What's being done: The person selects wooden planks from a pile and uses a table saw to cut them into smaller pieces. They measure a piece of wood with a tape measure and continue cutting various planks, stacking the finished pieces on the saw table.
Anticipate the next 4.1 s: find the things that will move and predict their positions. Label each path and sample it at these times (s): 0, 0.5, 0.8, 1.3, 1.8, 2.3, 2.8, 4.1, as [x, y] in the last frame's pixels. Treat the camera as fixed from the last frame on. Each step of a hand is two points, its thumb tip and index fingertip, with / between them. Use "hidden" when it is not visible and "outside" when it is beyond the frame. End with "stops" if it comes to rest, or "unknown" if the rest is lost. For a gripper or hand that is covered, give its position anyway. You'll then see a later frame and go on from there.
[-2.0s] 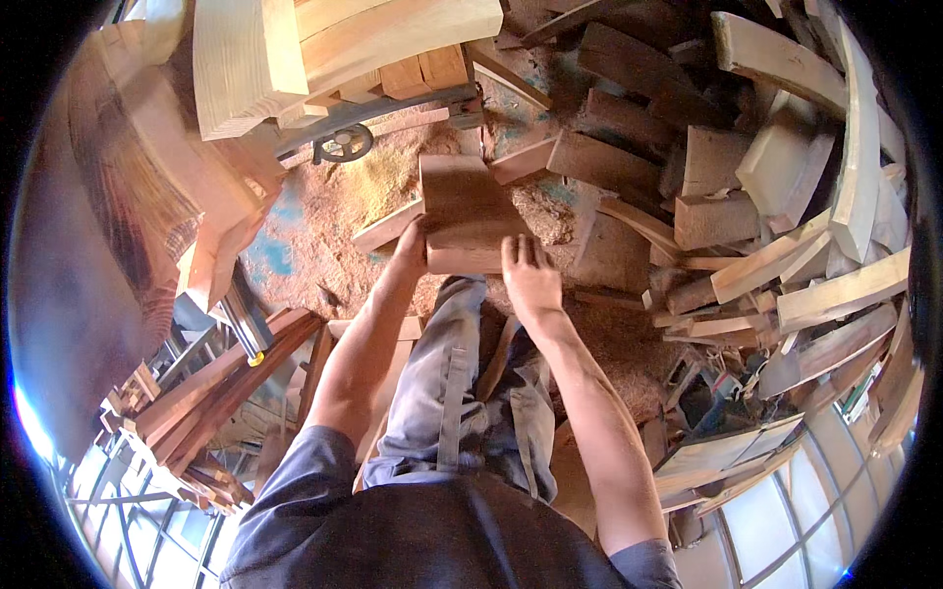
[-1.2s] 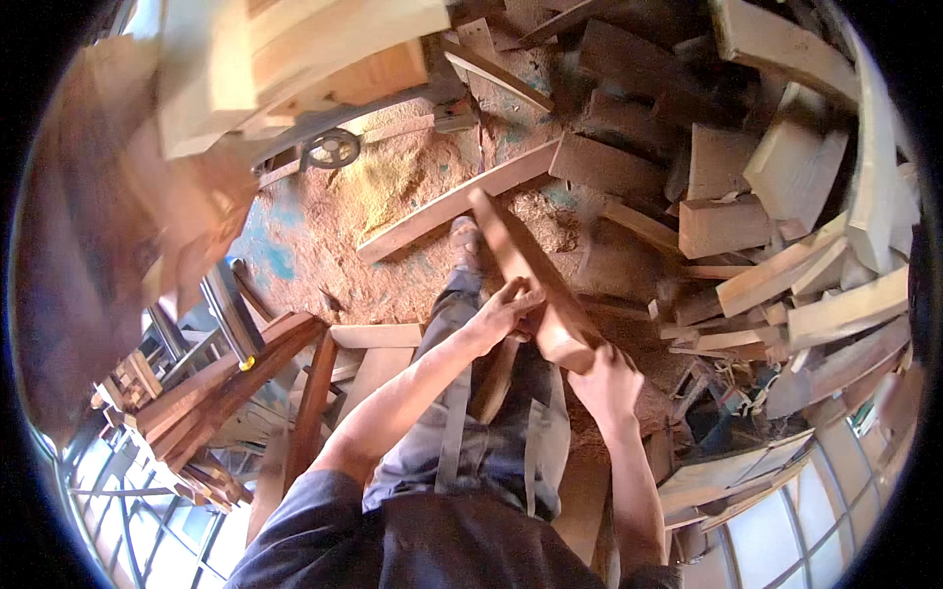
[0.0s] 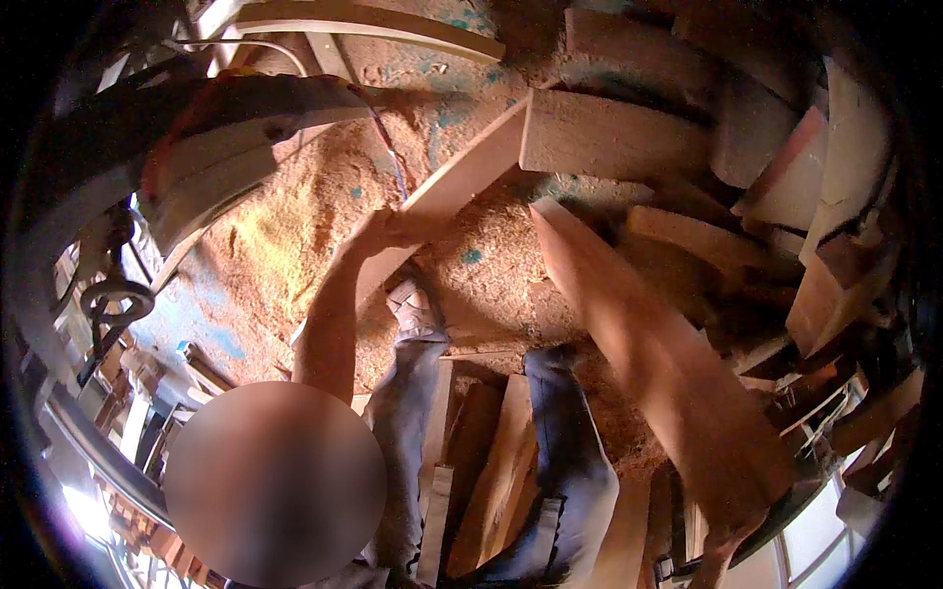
wide reddish-brown plank: [663, 361] [673, 367] [667, 352] [642, 331] [618, 315] [621, 320] [601, 302] [343, 334]
long narrow reddish wooden batten: [439, 199] [419, 186] [344, 224] [447, 262] hidden hidden [815, 36] [815, 36]
left hand: [392, 211]/[404, 217] [371, 236]/[361, 216] [301, 316]/[299, 297] [369, 376]/[352, 345] [617, 178]/[524, 75] [776, 204]/[770, 131] [457, 483]/[437, 449] [274, 559]/[273, 529]
right hand: [711, 492]/[744, 478] [730, 491]/[765, 475] [733, 478]/[771, 459] [677, 472]/[725, 439] [666, 459]/[708, 437] [665, 463]/[705, 448] [626, 469]/[674, 441] [346, 555]/[315, 547]

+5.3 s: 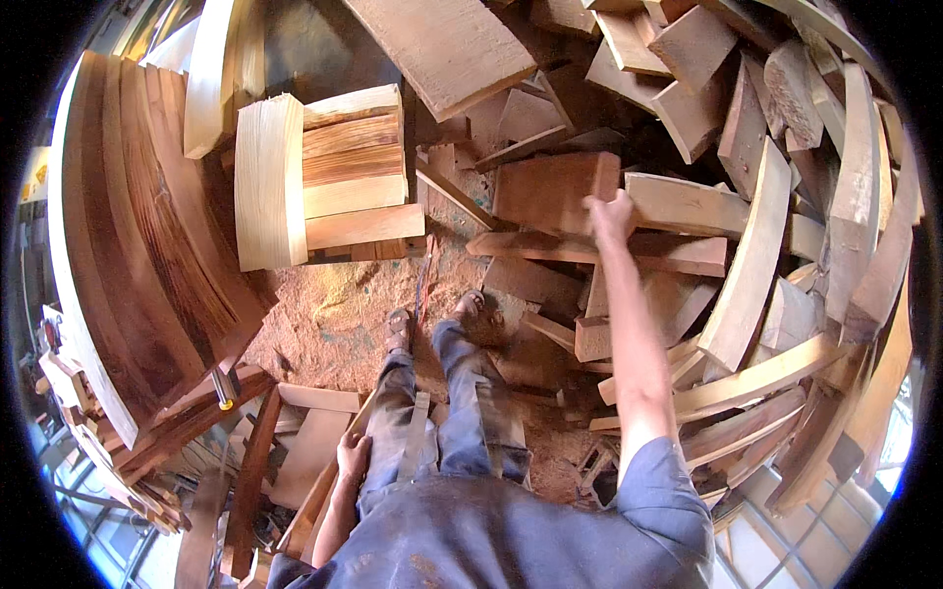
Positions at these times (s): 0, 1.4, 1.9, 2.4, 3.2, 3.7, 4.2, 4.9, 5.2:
thick tan wooden beam: [321, 493] [321, 493] [321, 493] [321, 493] [321, 493] [321, 493] [321, 493] [385, 467] [384, 465]
left hand: [366, 438]/[361, 439] [337, 357]/[328, 358] [349, 351]/[344, 344] [391, 352]/[387, 345] [449, 328]/[452, 323] [519, 356]/[520, 349] [510, 326]/[508, 316] [511, 357]/[512, 347] [508, 343]/[509, 331]
right hand: [585, 199]/[597, 193] [472, 442]/[482, 441] [415, 498]/[415, 496] [445, 495]/[450, 490] [493, 504]/[495, 498] [397, 504]/[393, 500] [355, 551]/[353, 553] [369, 557]/[343, 550] [367, 549]/[337, 545]

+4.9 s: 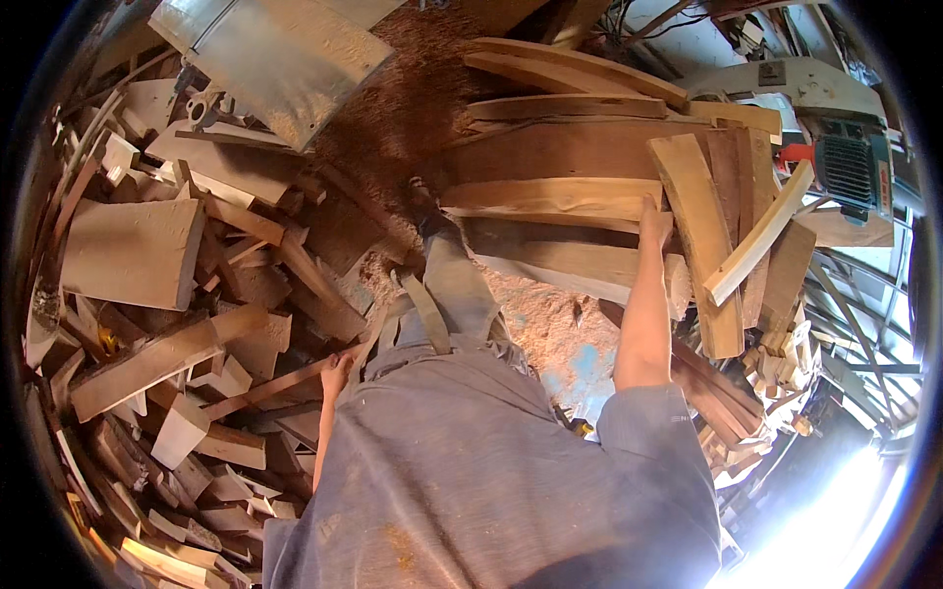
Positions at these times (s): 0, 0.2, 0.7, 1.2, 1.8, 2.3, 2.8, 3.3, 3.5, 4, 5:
thick tan wooden beam: [553, 199] [555, 204] [569, 204] [558, 211] [536, 239] [511, 267] [500, 271] [493, 280] [490, 272] [470, 271] [618, 413]
left hand: [347, 354]/[344, 363] [348, 355]/[346, 362] [336, 335]/[334, 342] [334, 340]/[330, 344] [348, 343]/[345, 348] [355, 343]/[355, 346] [390, 325]/[389, 327] [468, 278]/[493, 281] [458, 276]/[480, 279] [435, 267]/[457, 274] [591, 385]/[607, 397]
right hand: [643, 189]/[665, 205] [636, 196]/[665, 217] [620, 192]/[661, 196] [579, 206]/[637, 210] [538, 248]/[603, 234] [530, 306]/[590, 271] [509, 333]/[542, 292] [489, 341]/[503, 294] [477, 337]/[499, 286] [444, 326]/[472, 280] [591, 446]/[641, 420]

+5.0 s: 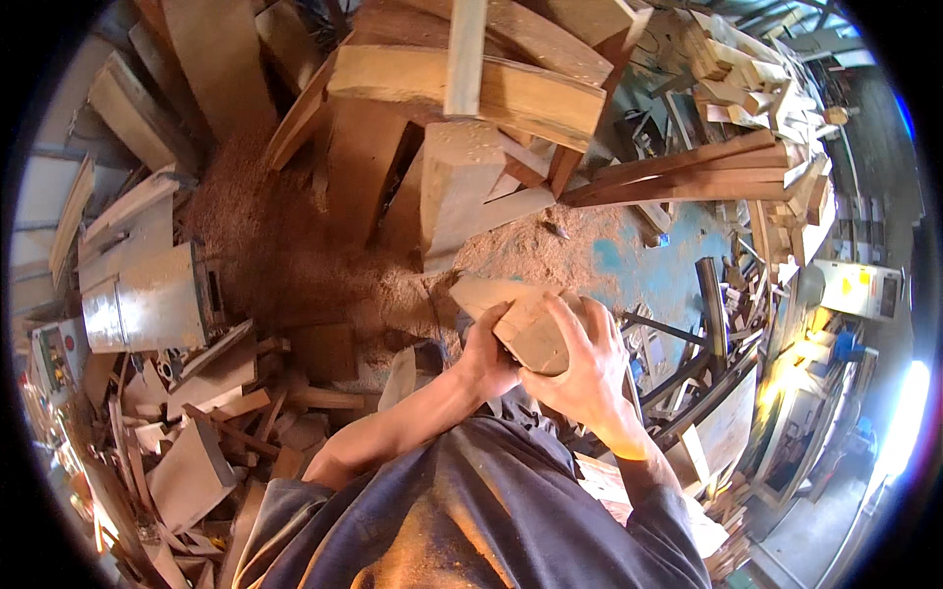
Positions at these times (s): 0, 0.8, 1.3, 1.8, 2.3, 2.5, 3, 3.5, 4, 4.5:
thick tan wooden beam: [513, 317] [596, 174] [567, 175] [516, 177] [516, 177] [516, 177] [516, 177] [516, 177] hidden hidden
thin pale wooden strip: [466, 52] [466, 52] [466, 52] [466, 52] [466, 52] outside outside [529, 14] [531, 9] hidden
golden rough-edged plank: [469, 91] [469, 91] [469, 91] [465, 96] [462, 95] [470, 97] [466, 100] [437, 95] [294, 186] [206, 256]
left hand: [507, 303]/[542, 298] [353, 321]/[353, 318] [373, 395]/[380, 401] [456, 90]/[418, 107] [434, 89]/[433, 106] [440, 89]/[450, 106] [431, 82]/[442, 91] [392, 87]/[398, 86] [228, 205]/[246, 156] [161, 247]/[163, 221]
right hand: [535, 370]/[554, 297] [571, 160]/[607, 130] [591, 134]/[602, 118] [613, 144]/[626, 142] [514, 118]/[534, 89] [454, 80]/[495, 28] [573, 41]/[572, 10] [608, 52]/[608, 38] [446, 137]/[423, 151] [217, 253]/[232, 257]

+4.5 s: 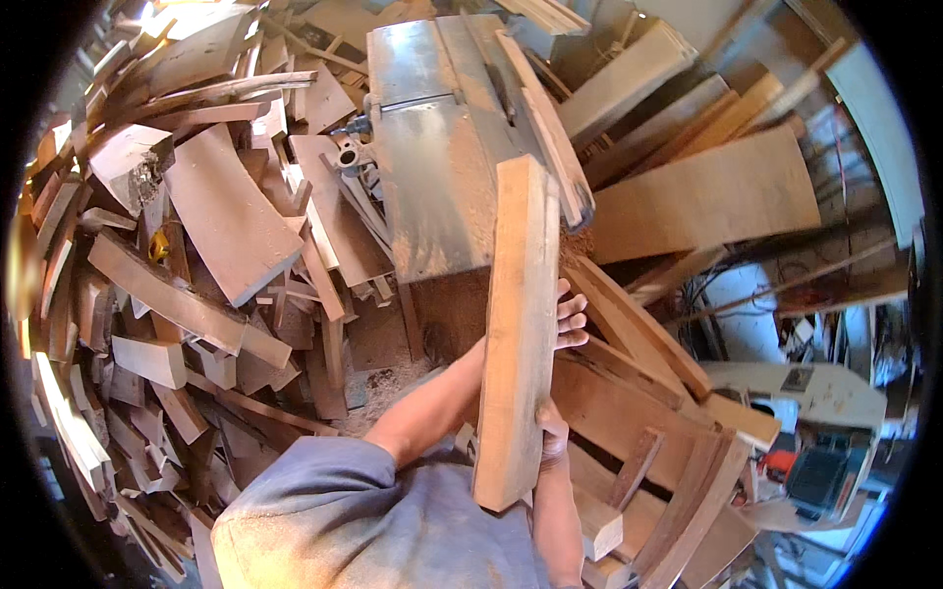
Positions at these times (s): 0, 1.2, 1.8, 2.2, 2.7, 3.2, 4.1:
golden rough-edged plank: [519, 331] [456, 178] [452, 163] [456, 154] [453, 129] [446, 115] [459, 164]
left hand: [535, 276]/[566, 285] [422, 227]/[396, 233] [424, 233]/[396, 234] stops
right hand: [541, 410]/[520, 373] [451, 227]/[452, 179] [449, 202]/[449, 157] [445, 182]/[448, 139] [439, 151]/[443, 111] [438, 133]/[439, 97] [449, 192]/[450, 147]

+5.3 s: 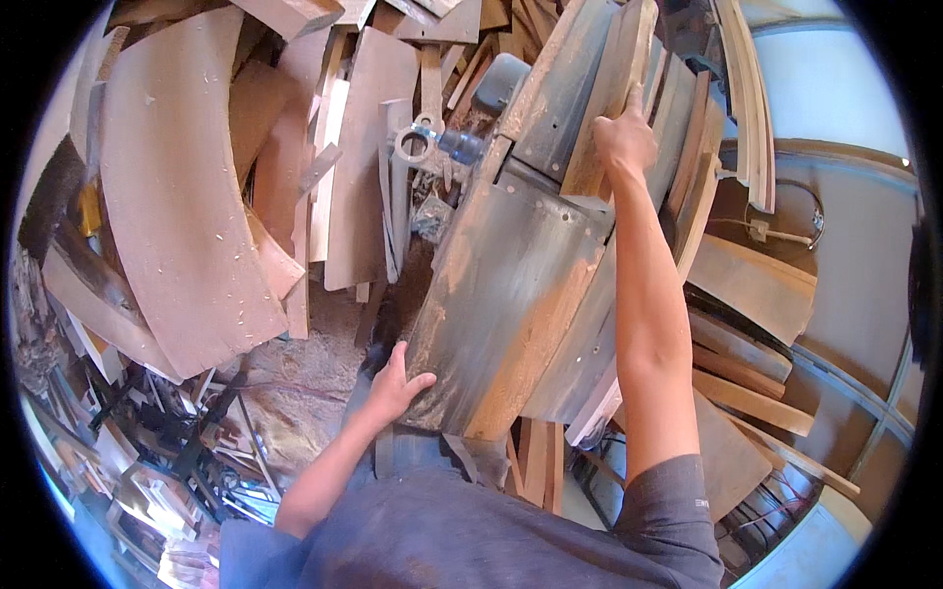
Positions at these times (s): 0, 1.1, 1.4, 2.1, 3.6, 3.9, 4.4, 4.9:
golden rough-edged plank: [613, 96] [482, 420] [482, 398] [487, 398] [475, 309] [489, 282] [530, 233] [535, 201]
left hand: [433, 376]/[401, 341] [453, 382]/[529, 378] [489, 369]/[519, 366] [503, 399]/[472, 340] [527, 280]/[525, 242] [538, 257]/[538, 221] [568, 194]/[565, 157] [581, 178]/[578, 144]
right hand: [608, 123]/[642, 87] [507, 489]/[496, 420] [505, 466]/[510, 427] [451, 497]/[471, 474] [453, 409]/[429, 421] [462, 392]/[437, 404] [486, 355]/[464, 364] [624, 434]/[619, 433]

